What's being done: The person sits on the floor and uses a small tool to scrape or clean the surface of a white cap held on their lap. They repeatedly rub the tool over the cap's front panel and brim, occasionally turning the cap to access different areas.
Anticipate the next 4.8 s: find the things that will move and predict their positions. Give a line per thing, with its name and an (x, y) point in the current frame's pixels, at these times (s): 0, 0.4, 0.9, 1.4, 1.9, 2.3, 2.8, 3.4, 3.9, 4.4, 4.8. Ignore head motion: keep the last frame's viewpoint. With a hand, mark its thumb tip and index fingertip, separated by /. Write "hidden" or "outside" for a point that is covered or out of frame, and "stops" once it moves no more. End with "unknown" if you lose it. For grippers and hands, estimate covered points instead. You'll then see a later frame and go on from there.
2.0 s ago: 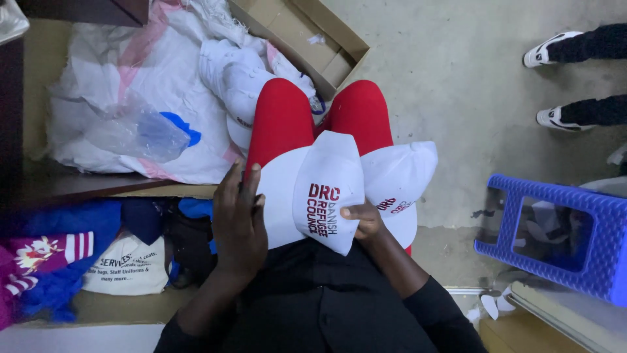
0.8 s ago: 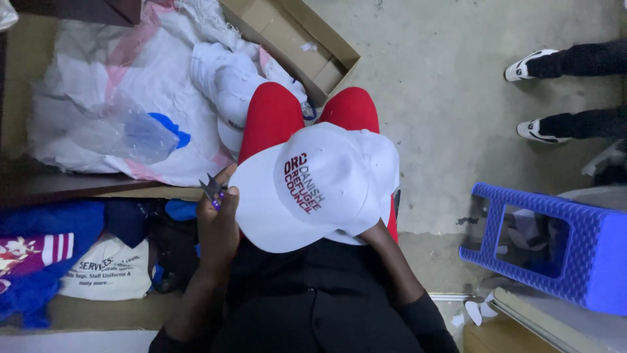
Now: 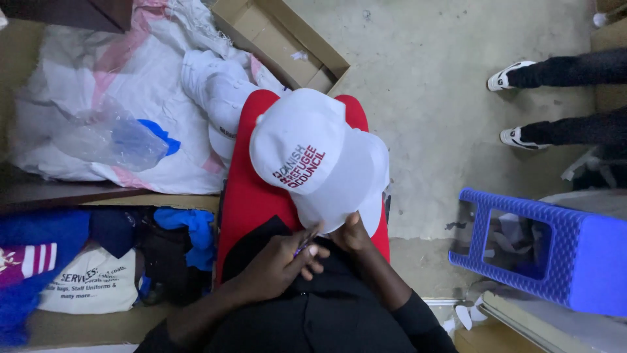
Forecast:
white cap with red logo: (315, 159) (297, 192) (288, 196) (285, 197) (285, 197) (286, 197) (287, 196) (286, 201) (289, 202) (287, 201) (285, 196)
purple thread snips: (307, 241) (273, 199) (269, 214) (267, 219) (267, 219) (267, 220) (267, 217) (268, 219) (267, 221) (263, 219) (278, 226)
left hand: (313, 250)/(324, 220) (278, 202)/(276, 175) (273, 223)/(274, 192) (271, 226)/(271, 211) (269, 224)/(271, 211) (270, 225)/(273, 207) (267, 221)/(275, 209) (269, 225)/(268, 210) (266, 227)/(269, 212) (260, 219)/(268, 207) (282, 232)/(282, 215)
right hand: (357, 221)/(333, 188) (338, 205)/(326, 191) (338, 225)/(302, 195) (334, 242)/(306, 195) (334, 246)/(310, 196) (336, 243)/(305, 197) (336, 247)/(304, 201) (338, 236)/(306, 204) (343, 219)/(310, 201) (343, 206)/(310, 198) (344, 195)/(312, 188)

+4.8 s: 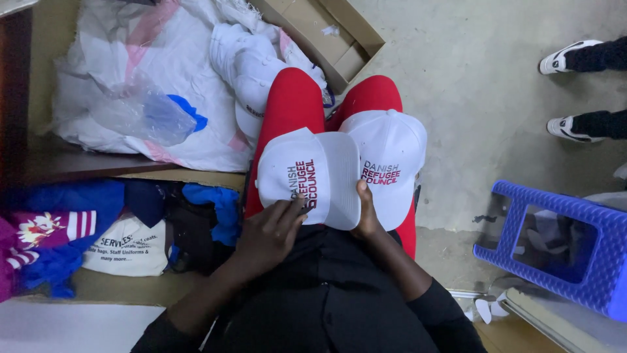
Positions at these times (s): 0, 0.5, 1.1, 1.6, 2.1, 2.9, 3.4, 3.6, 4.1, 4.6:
purple thread snips: (300, 210) (306, 206) (308, 205) (309, 206) (309, 206) (288, 223) (250, 159) (240, 175) (252, 171) (302, 224)
left hand: (304, 216)/(304, 199) (309, 209)/(303, 191) (313, 209)/(307, 191) (311, 213)/(306, 196) (309, 212)/(306, 195) (304, 250)/(312, 208) (258, 160)/(265, 140) (242, 161)/(248, 144) (261, 167)/(266, 151) (307, 234)/(311, 202)
right hand: (370, 182)/(337, 173) (358, 176)/(332, 171) (355, 170)/(331, 168) (360, 171)/(329, 171) (358, 175)/(328, 173) (355, 168)/(325, 163) (375, 198)/(350, 179) (389, 174)/(351, 162) (381, 182)/(342, 177) (375, 166)/(338, 167)

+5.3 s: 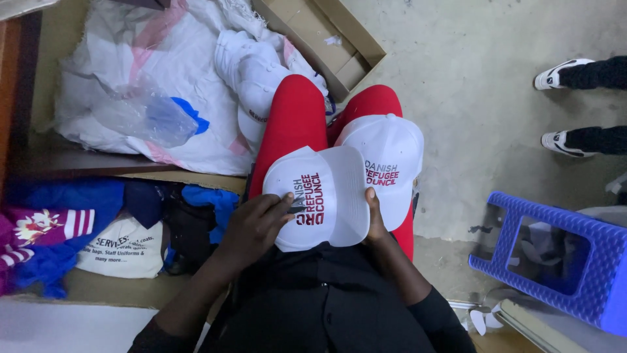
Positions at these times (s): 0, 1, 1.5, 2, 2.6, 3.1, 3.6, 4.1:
white cap with red logo: (315, 197) (326, 193) (324, 194) (344, 183) (344, 177) (347, 177) stops
purple thread snips: (292, 207) (163, 173) outside hidden hidden outside stops
purple lighter: hidden outside outside (81, 157) (282, 211) stops
left hand: (292, 216)/(294, 199) (182, 173)/(181, 158) outside (4, 102)/outside (293, 192)/(301, 216) (295, 182)/(294, 208) (299, 185)/(293, 209) (299, 189)/(295, 216)
right hand: (376, 186)/(338, 187) (380, 216)/(362, 191) (372, 225)/(357, 188) (379, 230)/(357, 198) (391, 233)/(364, 203) (362, 238)/(340, 208) (378, 234)/(362, 205) (377, 239)/(363, 206)

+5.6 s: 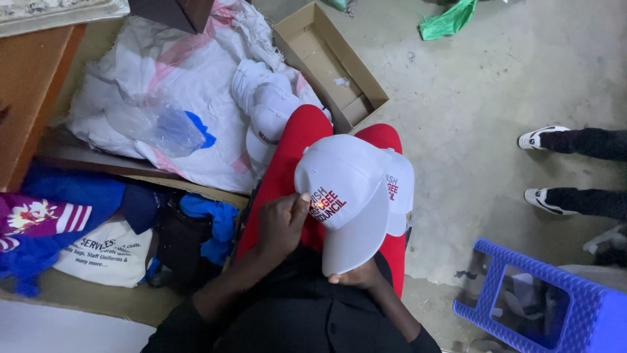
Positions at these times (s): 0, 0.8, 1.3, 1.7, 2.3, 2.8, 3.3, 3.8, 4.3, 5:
white cap with red logo: (343, 198) (335, 203) (327, 205) (331, 200) (314, 211) (351, 204) (381, 193) (364, 182) (345, 182) (366, 200)
purple lighter: (307, 204) (313, 212) (326, 248) (256, 158) (243, 179) (282, 195) (306, 241) hidden hidden hidden
left hand: (306, 193)/(295, 221) (317, 206)/(301, 228) (326, 229)/(337, 237) (272, 168)/(265, 161) (255, 183)/(248, 179) (294, 203)/(289, 194) (300, 251)/(306, 236) (341, 255)/(344, 254) (341, 259)/(335, 252) (344, 264)/(357, 247)
right hand: (331, 285)/(333, 239) (322, 288)/(325, 246) (370, 265)/(350, 236) (375, 251)/(354, 222) (385, 228)/(347, 212) (399, 242)/(383, 216) (434, 242)/(421, 216) (400, 236)/(396, 211) (375, 237)/(374, 218) (403, 245)/(394, 238)

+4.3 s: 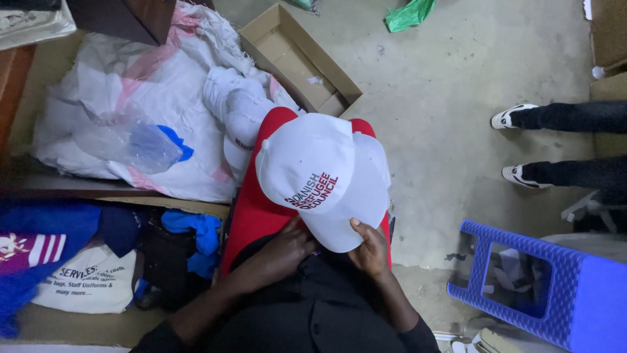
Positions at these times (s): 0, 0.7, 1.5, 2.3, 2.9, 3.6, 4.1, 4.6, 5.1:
white cap with red logo: (321, 178) (344, 194) (303, 205) (305, 209) (298, 205) (299, 204) (300, 205) stops
purple thread snips: outside outside outside (272, 208) (263, 203) (269, 201) (274, 203) (283, 205) (289, 206)
left hand: (321, 255)/(315, 249) (327, 260)/(338, 241) unknown
right hand: (356, 229)/(354, 211) (383, 234)/(375, 228) (351, 206)/(328, 208) (354, 215)/(318, 212) (336, 213)/(312, 196) (337, 213)/(313, 196) (341, 212)/(312, 198) (341, 214)/(314, 198) (341, 214)/(317, 195)

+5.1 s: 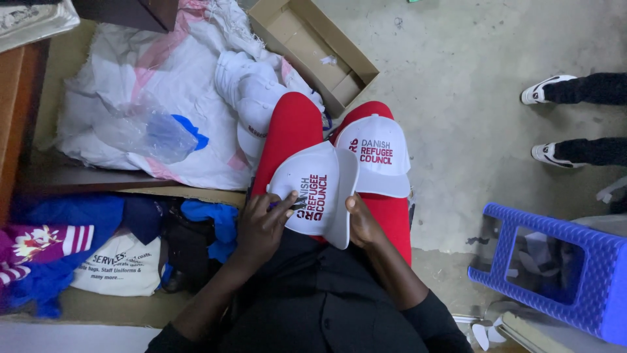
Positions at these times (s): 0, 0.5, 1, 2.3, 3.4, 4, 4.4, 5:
right hand: (353, 201)/(328, 180) (352, 202)/(326, 182) (351, 200)/(325, 181) (352, 200)/(323, 182) (369, 184)/(332, 180) stops

